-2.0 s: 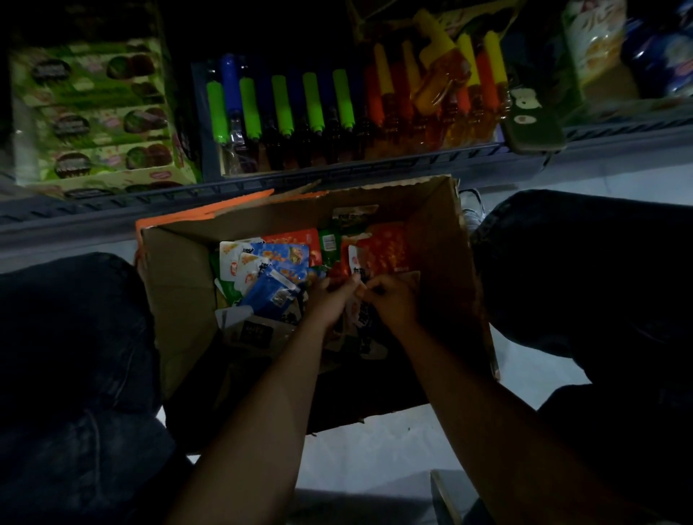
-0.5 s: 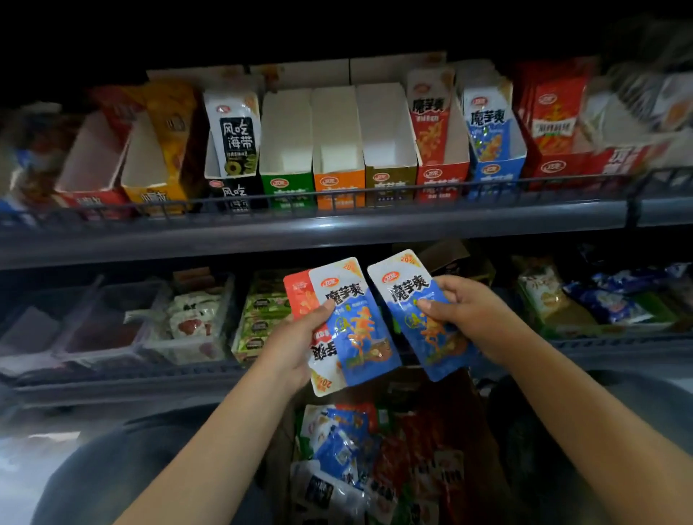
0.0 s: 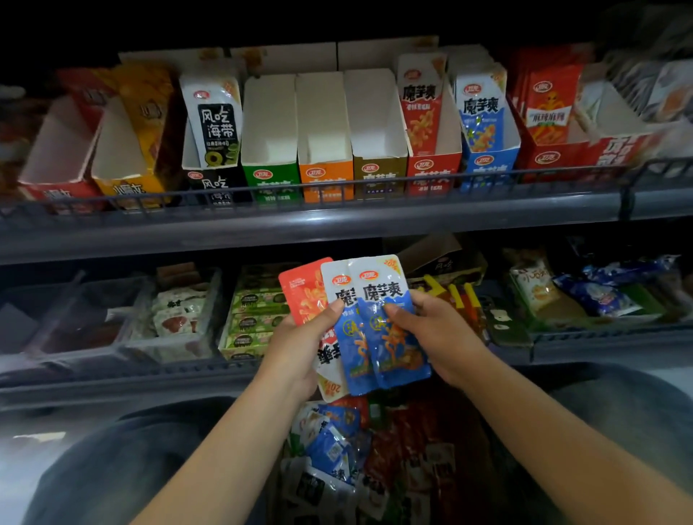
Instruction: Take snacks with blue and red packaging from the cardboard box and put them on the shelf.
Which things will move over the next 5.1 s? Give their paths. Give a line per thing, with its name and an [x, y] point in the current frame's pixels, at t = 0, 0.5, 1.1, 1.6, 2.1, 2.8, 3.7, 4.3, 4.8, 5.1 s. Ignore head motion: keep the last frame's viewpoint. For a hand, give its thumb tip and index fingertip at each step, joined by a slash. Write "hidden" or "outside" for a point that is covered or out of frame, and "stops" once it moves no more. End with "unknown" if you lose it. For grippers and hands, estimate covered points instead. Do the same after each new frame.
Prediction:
red and white konjac snack packet: [311, 308] [338, 308] [348, 354] [339, 251] [396, 162] [427, 78] [415, 125] [408, 104] stops
blue and white konjac snack packet pair: [379, 323] [409, 297] [406, 306] [413, 277] [470, 181] [533, 42] [500, 81] [489, 97] [486, 110] [484, 111]
left hand: [343, 303]/[342, 304] [339, 283]/[347, 282] [378, 329]/[380, 316] [358, 261]/[358, 250] [387, 140]/[385, 129] [425, 48]/[427, 31] [412, 75]/[405, 51] [473, 57]/[476, 50] [470, 83]/[473, 72] [470, 89]/[471, 66]
right hand: [384, 305]/[377, 303] [405, 283]/[401, 284] [403, 294]/[397, 289] [412, 268]/[409, 263] [464, 175]/[467, 172] [520, 56]/[536, 35] [502, 80]/[504, 73] [490, 102]/[496, 89] [488, 114]/[505, 82] [490, 117]/[506, 77]

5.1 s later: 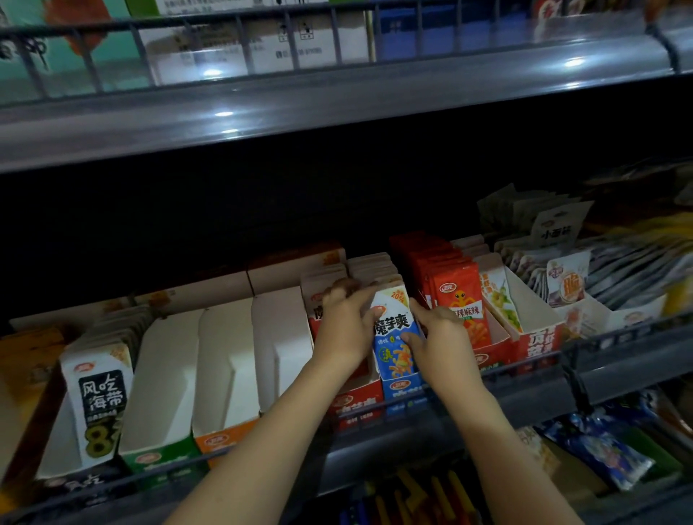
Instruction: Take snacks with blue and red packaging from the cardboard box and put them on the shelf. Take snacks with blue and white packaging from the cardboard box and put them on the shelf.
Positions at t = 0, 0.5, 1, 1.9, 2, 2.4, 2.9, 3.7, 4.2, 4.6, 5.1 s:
left hand: [378, 303]/[375, 279] [375, 326]/[362, 289] [341, 438]/[332, 389] outside outside outside outside outside outside outside outside
right hand: [405, 326]/[410, 286] [406, 338]/[413, 300] [395, 454]/[398, 412] outside outside outside outside outside outside outside outside

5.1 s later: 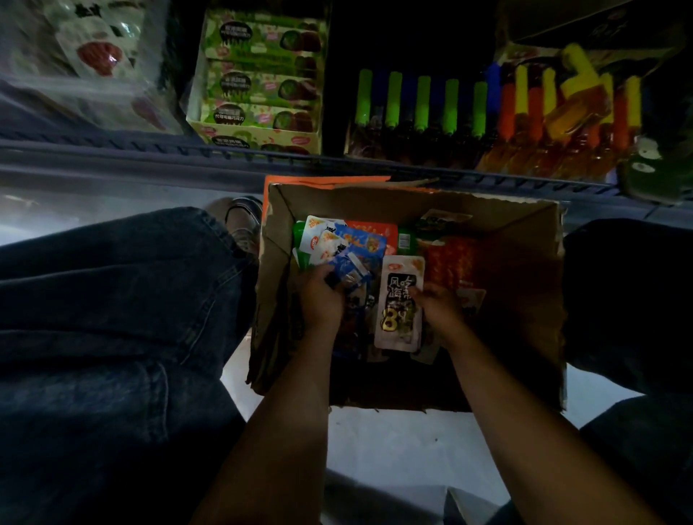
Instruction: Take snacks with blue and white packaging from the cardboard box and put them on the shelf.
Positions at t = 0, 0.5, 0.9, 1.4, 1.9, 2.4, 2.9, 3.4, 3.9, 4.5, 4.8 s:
white and black kelp snack packets: [400, 303] [407, 300] [425, 278] [434, 277] [420, 287] [466, 269] [605, 137] hidden hidden hidden hidden
blue and white konjac snack packet: [346, 267] [351, 274] [368, 246] [385, 272] [385, 256] [411, 236] [447, 50] hidden hidden hidden hidden
left hand: [338, 280]/[338, 273] [329, 269]/[324, 257] [361, 242]/[350, 240] [377, 262]/[377, 253] [389, 256]/[388, 210] [427, 232]/[417, 225] outside unknown
right hand: [406, 286]/[404, 285] [413, 284]/[411, 284] [439, 268]/[435, 266] [450, 268]/[441, 263] [431, 277]/[423, 272] [498, 254]/[486, 247] outside unknown

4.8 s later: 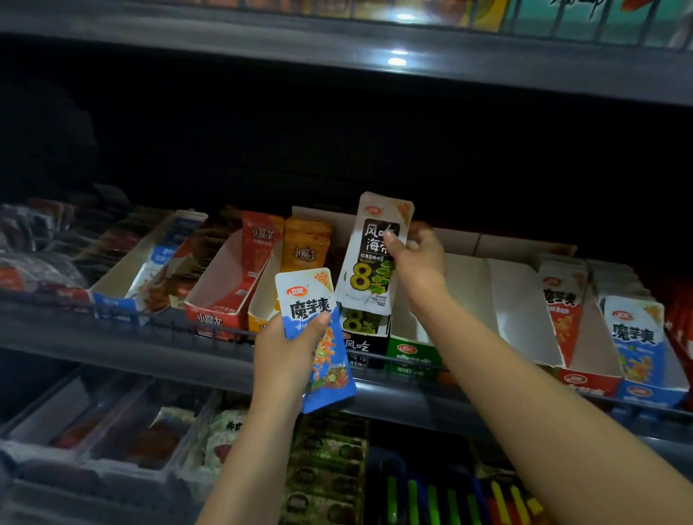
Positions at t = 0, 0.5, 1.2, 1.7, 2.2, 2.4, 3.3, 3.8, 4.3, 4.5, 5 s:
white and black kelp snack packets: [374, 253] [364, 279] [362, 288] [362, 288] [362, 288] [362, 288] [362, 288] [362, 288] hidden hidden hidden
blue and white konjac snack packet: [316, 339] [327, 345] [391, 353] [563, 363] [654, 302] [634, 325] [617, 336] [617, 336] hidden hidden hidden
left hand: [325, 312]/[323, 311] [334, 317]/[333, 315] [410, 334]/[403, 331] [552, 368]/[558, 362] [573, 377]/[571, 351] [569, 376]/[571, 352] [569, 465]/[582, 450] outside outside outside outside
right hand: [385, 232]/[393, 228] [369, 257]/[376, 258] [421, 299]/[416, 309] [620, 339]/[635, 352] outside [686, 302]/outside [675, 444]/[677, 416] outside outside outside outside

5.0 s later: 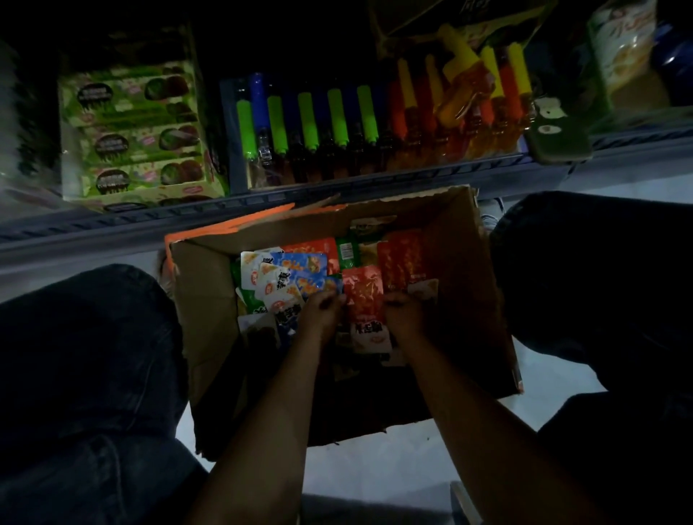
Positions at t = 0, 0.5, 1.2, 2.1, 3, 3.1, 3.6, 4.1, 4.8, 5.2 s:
red and white konjac snack packet: [367, 308] [353, 301] [358, 324] [336, 294] [317, 292] [314, 290] [312, 290] [301, 289] [195, 255] outside
red and white konjac snack packet: hidden hidden hidden [394, 298] [341, 297] [341, 294] [339, 295] [330, 294] [254, 242] [82, 134]
red and white konjac snack packet: hidden hidden hidden hidden [395, 281] [395, 281] [386, 284] [380, 286] [376, 211] outside
left hand: [345, 293]/[344, 294] [341, 291]/[334, 285] [358, 320]/[356, 316] [333, 291]/[337, 285] [338, 296]/[332, 287] [336, 296]/[330, 288] [336, 298]/[328, 289] [326, 297]/[318, 285] [253, 263]/[251, 247] [85, 168]/[98, 129]
right hand: [382, 304]/[376, 300] [369, 291]/[373, 281] [378, 294]/[380, 283] [390, 265]/[387, 257] [401, 274]/[404, 268] [402, 285]/[410, 277] [393, 301]/[407, 278] [398, 294]/[394, 289] [461, 204]/[452, 197] outside

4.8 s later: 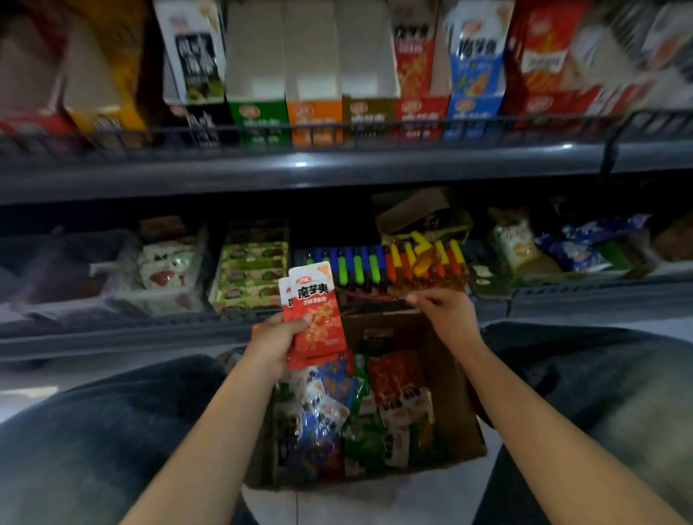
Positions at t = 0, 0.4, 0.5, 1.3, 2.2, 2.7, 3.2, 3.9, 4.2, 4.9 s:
red and white konjac snack packet: [289, 314] [260, 259] [262, 263] [311, 260] [344, 240] hidden hidden hidden hidden hidden
red and white konjac snack packet: [316, 311] [289, 256] [290, 264] [342, 248] hidden hidden hidden hidden hidden hidden
red and white konjac snack packet: [374, 297] [367, 228] [371, 224] [373, 268] [374, 241] [378, 200] [421, 49] [424, 26] [419, 47] [426, 45]
left hand: [315, 319]/[313, 314] [289, 263]/[290, 256] [292, 266]/[290, 259] [327, 255]/[340, 246] [375, 246]/[370, 204] [365, 183]/[346, 152] [410, 42]/[401, 20] [419, 11]/[404, 4] [412, 27]/[390, 2] [418, 20]/outside
right hand: [410, 295]/[408, 294] [412, 217]/[408, 208] [417, 214]/[414, 203] [437, 243]/[418, 223] [383, 227]/[376, 216] [393, 189]/[385, 170] [432, 39]/[442, 37] [440, 4]/[448, 1] [431, 18]/outside [444, 44]/outside

